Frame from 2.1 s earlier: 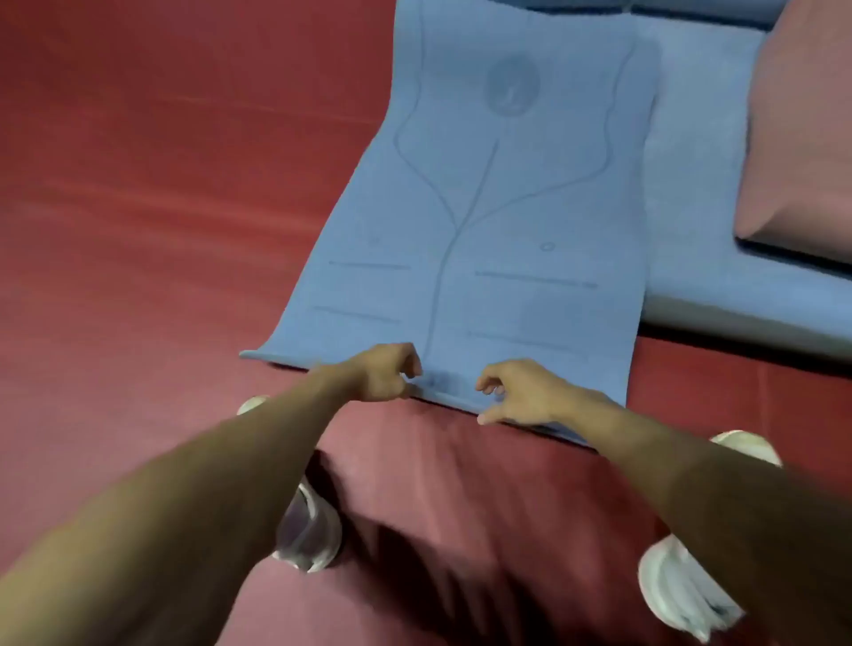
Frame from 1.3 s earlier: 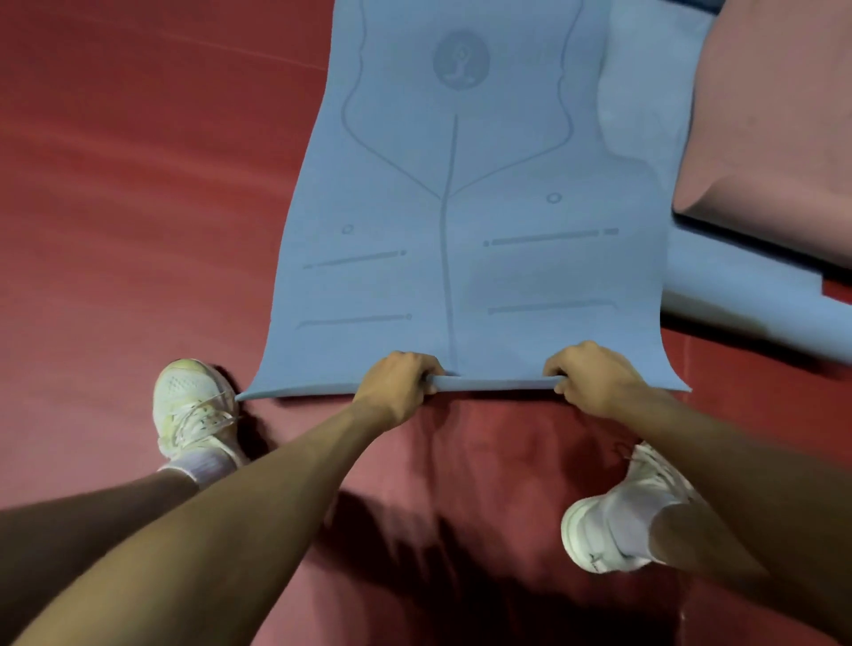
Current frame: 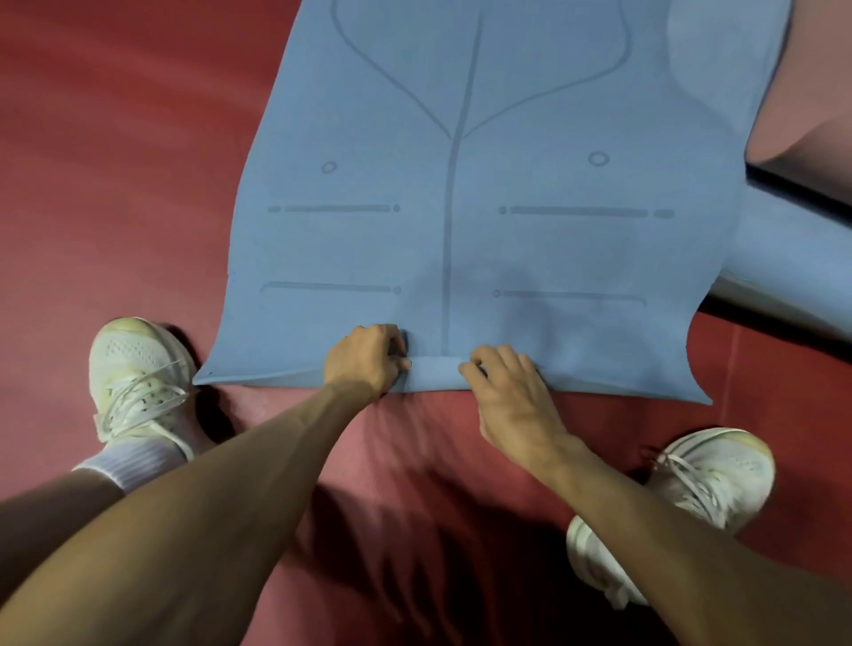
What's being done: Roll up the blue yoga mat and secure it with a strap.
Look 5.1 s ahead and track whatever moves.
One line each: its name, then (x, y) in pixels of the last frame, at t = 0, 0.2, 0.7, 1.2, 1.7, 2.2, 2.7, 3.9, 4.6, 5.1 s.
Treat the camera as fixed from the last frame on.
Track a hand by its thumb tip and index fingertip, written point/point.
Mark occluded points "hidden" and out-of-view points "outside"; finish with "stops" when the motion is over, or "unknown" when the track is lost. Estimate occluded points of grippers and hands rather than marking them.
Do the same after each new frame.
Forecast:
blue yoga mat with line markings: (473, 193) (477, 199) (476, 207) (471, 205) (466, 203) (461, 213) (466, 218) (470, 198) (454, 209) (446, 205)
left hand: (404, 356)/(401, 351) (401, 354)/(396, 351) (384, 387)/(391, 355) (389, 377)/(393, 357) (368, 375)/(374, 381) (360, 374)/(379, 377) (370, 376)/(393, 366) (400, 381)/(386, 343) (370, 385)/(367, 377) (376, 361)/(367, 358)
right hand: (494, 398)/(471, 378) (489, 413)/(476, 368) (492, 388)/(473, 365) (508, 384)/(494, 355) (484, 397)/(471, 381) (481, 390)/(488, 379) (479, 381)/(489, 377) (477, 368)/(462, 348) (458, 388)/(451, 377) (454, 433)/(450, 379)

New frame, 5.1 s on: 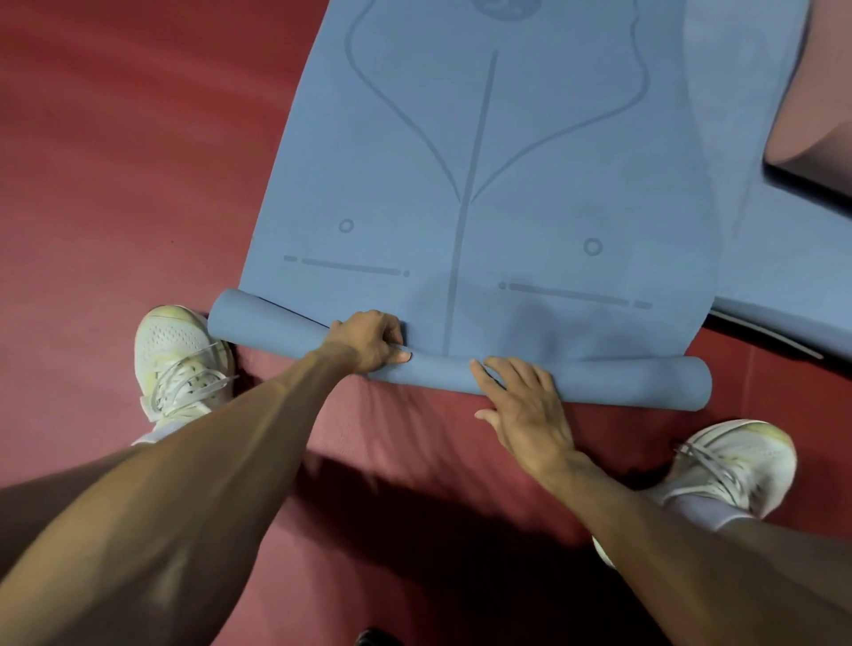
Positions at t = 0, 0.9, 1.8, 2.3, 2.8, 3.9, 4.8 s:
blue yoga mat with line markings: (479, 200) (485, 187) (489, 168) (491, 171) (496, 149) (507, 117) (523, 147)
left hand: (406, 352)/(398, 349) (412, 365)/(417, 330) (416, 320)/(417, 297) (414, 326)/(422, 289) (415, 292)/(425, 276) (411, 311)/(400, 264) (465, 310)/(460, 285)
right hand: (482, 423)/(478, 371) (483, 365)/(473, 333) (492, 344)/(473, 320) (485, 321)/(468, 301) (489, 358)/(484, 301) (506, 318)/(486, 272) (552, 312)/(546, 296)

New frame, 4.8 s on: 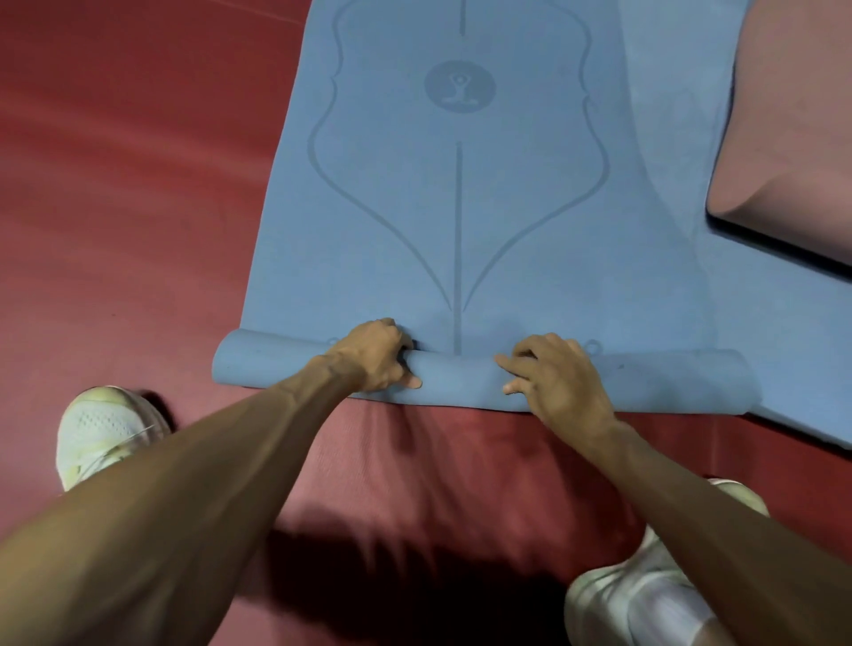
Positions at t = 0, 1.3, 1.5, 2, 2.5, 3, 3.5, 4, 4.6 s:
blue yoga mat with line markings: (466, 213) (451, 230) (451, 237) (454, 238) (454, 222) (455, 211) (454, 202) (454, 180) (451, 171)
left hand: (419, 377)/(414, 348) (393, 427)/(385, 381) (392, 405)/(386, 369) (390, 375)/(389, 345) (416, 397)/(404, 354) (412, 328)/(417, 308) (411, 291)/(416, 293) (403, 307)/(388, 280) (403, 308)/(395, 273)
right hand: (507, 376)/(501, 358) (494, 425)/(477, 380) (491, 419)/(480, 354) (490, 468)/(486, 372) (483, 389)/(472, 342) (483, 345)/(487, 282) (466, 372)/(485, 299) (457, 346)/(475, 272) (476, 349)/(477, 297)

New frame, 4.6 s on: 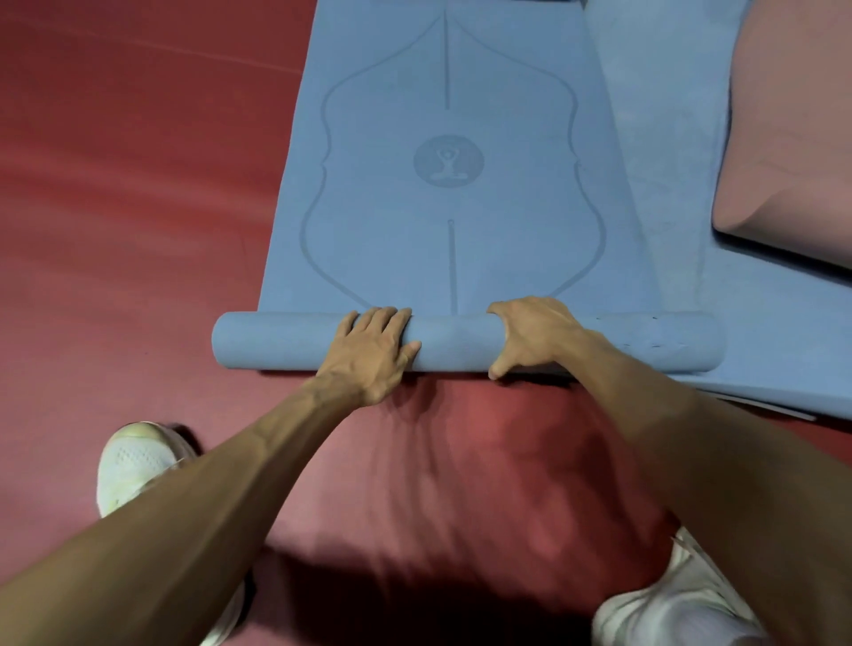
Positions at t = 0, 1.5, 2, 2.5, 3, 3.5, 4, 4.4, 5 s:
blue yoga mat with line markings: (455, 206) (448, 235) (440, 237) (436, 244) (436, 234) (433, 231) (428, 260) (426, 250) (428, 235)
left hand: (415, 338)/(407, 303) (402, 343)/(396, 350) (393, 376)/(377, 350) (404, 365)/(384, 368) (398, 340)/(384, 365) (383, 362)/(382, 345) (380, 412)/(376, 390) (383, 370)/(387, 363) (370, 337)/(367, 354)
right hand: (488, 374)/(487, 323) (480, 406)/(490, 337) (482, 413)/(485, 364) (469, 413)/(473, 348) (488, 429)/(494, 346) (484, 406)/(476, 352) (479, 443)/(467, 377) (470, 435)/(485, 366) (500, 407)/(477, 339)

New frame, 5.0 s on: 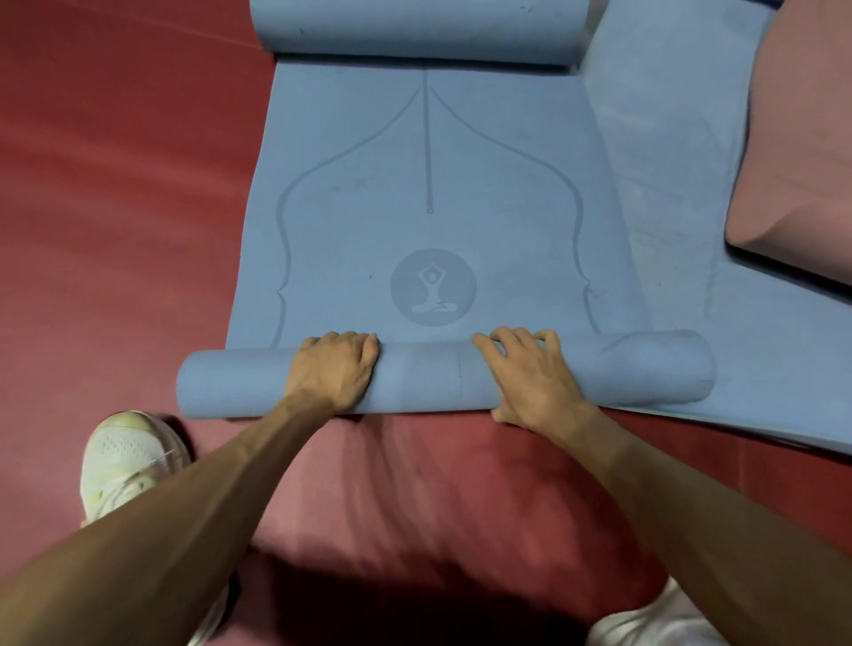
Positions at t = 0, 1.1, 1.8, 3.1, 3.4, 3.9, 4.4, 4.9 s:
blue yoga mat with line markings: (437, 233) (428, 247) (428, 243) (420, 261) (421, 254) (417, 258) (420, 279) (421, 274)
left hand: (372, 336)/(367, 352) (389, 369)/(378, 353) (369, 336)/(367, 352) (375, 340)/(366, 351) (369, 339)/(364, 358) (391, 367)/(379, 334) (407, 385)/(390, 367) (404, 355)/(393, 357)
right hand: (501, 413)/(481, 342) (492, 459)/(477, 366) (496, 428)/(476, 345) (463, 445)/(463, 354) (466, 432)/(463, 339) (474, 415)/(459, 347) (471, 441)/(461, 356) (468, 436)/(459, 343)

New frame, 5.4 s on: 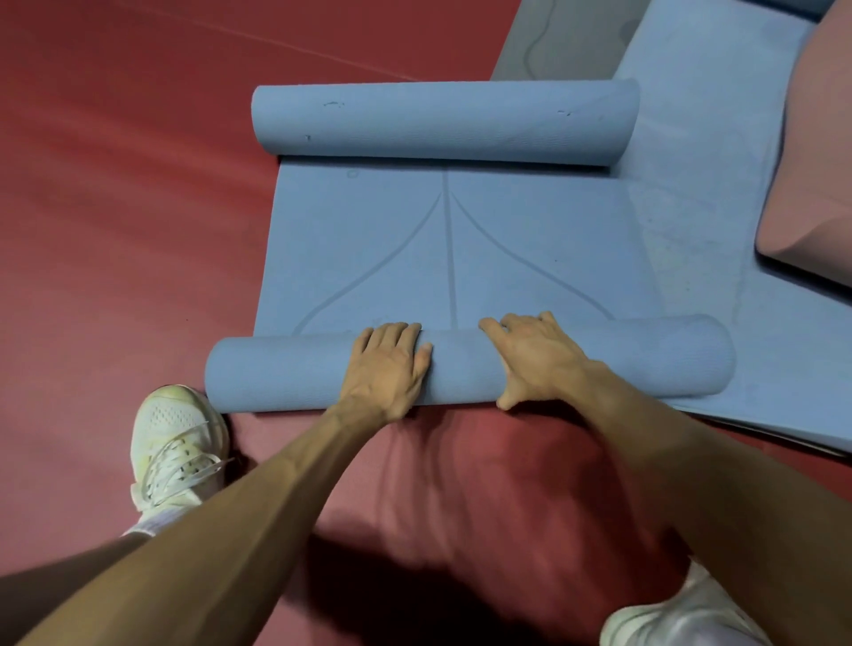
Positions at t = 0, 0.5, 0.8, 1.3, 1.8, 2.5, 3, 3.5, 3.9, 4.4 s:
blue yoga mat with line markings: (455, 260) (456, 292) (456, 279) (457, 270) (457, 263) (454, 295) (454, 277) (453, 282) (457, 332) (455, 319)
left hand: (427, 343)/(416, 324) (413, 394)/(401, 355) (414, 371)/(405, 340) (413, 324)/(410, 322) (417, 316)/(402, 316) (424, 371)/(393, 351) (419, 312)/(403, 317) (408, 323)/(400, 307) (427, 379)/(404, 346) (429, 328)/(407, 332)
right hand: (500, 401)/(488, 332) (493, 439)/(474, 370) (479, 419)/(476, 338) (489, 415)/(510, 318) (497, 388)/(501, 310) (486, 418)/(486, 334) (501, 418)/(493, 318) (500, 383)/(490, 306) (501, 437)/(484, 362) (509, 427)/(493, 324)

